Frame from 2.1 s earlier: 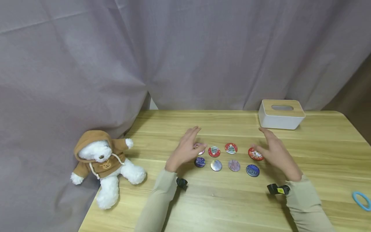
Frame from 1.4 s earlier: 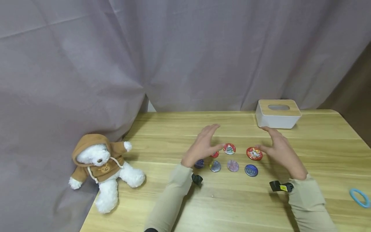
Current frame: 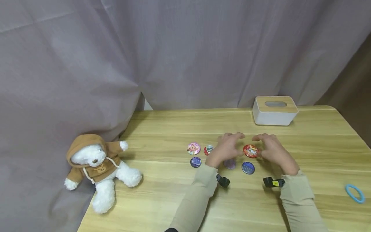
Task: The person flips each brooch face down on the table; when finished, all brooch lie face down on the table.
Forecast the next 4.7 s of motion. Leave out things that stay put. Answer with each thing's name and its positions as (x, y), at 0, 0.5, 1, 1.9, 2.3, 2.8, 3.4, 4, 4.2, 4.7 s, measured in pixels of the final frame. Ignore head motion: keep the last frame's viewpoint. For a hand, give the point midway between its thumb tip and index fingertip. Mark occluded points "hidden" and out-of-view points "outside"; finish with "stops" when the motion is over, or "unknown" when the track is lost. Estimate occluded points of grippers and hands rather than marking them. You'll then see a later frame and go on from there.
left hand: (249, 144) (252, 151) (252, 152) (252, 148) (251, 147) (248, 149) (249, 149) (249, 151) (247, 151) (240, 149)
right hand: (260, 147) (260, 152) (261, 153) (261, 149) (260, 150) (259, 149) (258, 150) (257, 153) (257, 150) (249, 142)

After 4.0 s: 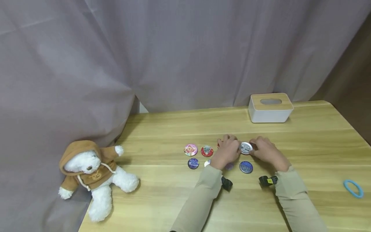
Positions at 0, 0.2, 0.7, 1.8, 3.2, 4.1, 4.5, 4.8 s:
left hand: (246, 150) (244, 150) (237, 148) (224, 148) (228, 144) (227, 147) (226, 146) (221, 143)
right hand: (255, 151) (254, 148) (246, 140) (232, 147) (235, 145) (233, 148) (232, 148) (229, 142)

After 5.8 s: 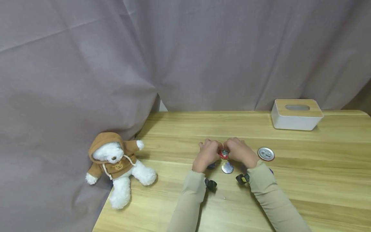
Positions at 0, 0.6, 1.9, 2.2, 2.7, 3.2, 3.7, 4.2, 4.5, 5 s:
left hand: (226, 154) (226, 153) (226, 147) (227, 149) (227, 150) (219, 146) (213, 150) (210, 152) (212, 149) (211, 145)
right hand: (236, 154) (234, 155) (234, 149) (235, 150) (235, 151) (225, 148) (221, 153) (220, 151) (219, 150) (219, 146)

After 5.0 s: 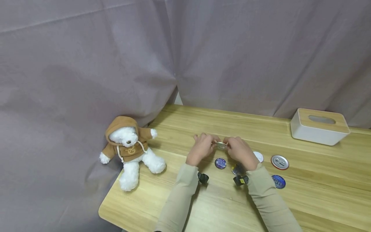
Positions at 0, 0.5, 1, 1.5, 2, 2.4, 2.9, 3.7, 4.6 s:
left hand: (224, 144) (223, 147) (224, 147) (221, 149) (222, 150) (224, 148) (221, 159) (221, 165) (226, 160)
right hand: (232, 146) (232, 149) (233, 149) (232, 150) (232, 152) (231, 151) (234, 162) (232, 165) (230, 162)

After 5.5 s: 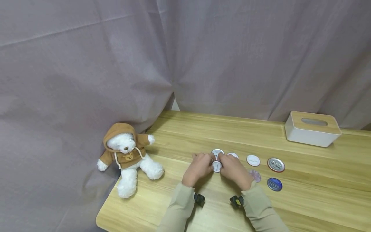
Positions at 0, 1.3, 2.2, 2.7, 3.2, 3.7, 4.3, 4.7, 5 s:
shiny blue and gold brooch: (235, 173) (235, 173) (234, 173) (230, 168) (227, 168) (230, 170) stops
left hand: (219, 165) (227, 165) (235, 173) (230, 168) (228, 166) (230, 169) (234, 169) (244, 166) (252, 170)
right hand: (227, 164) (239, 167) (245, 177) (241, 172) (238, 168) (240, 171) (248, 170) (257, 169) (264, 174)

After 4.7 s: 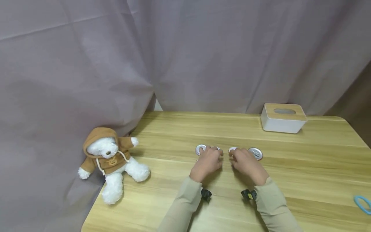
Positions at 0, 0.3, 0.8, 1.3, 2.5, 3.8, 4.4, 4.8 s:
lilac patterned brooch: hidden (237, 167) (236, 166) (233, 163) (230, 166) hidden (229, 167) hidden
left hand: (226, 158) (234, 161) (236, 166) (233, 163) (231, 164) (252, 168) (255, 173) (254, 171)
right hand: (238, 160) (244, 163) (248, 168) (243, 164) (239, 165) (260, 169) (264, 175) (265, 174)

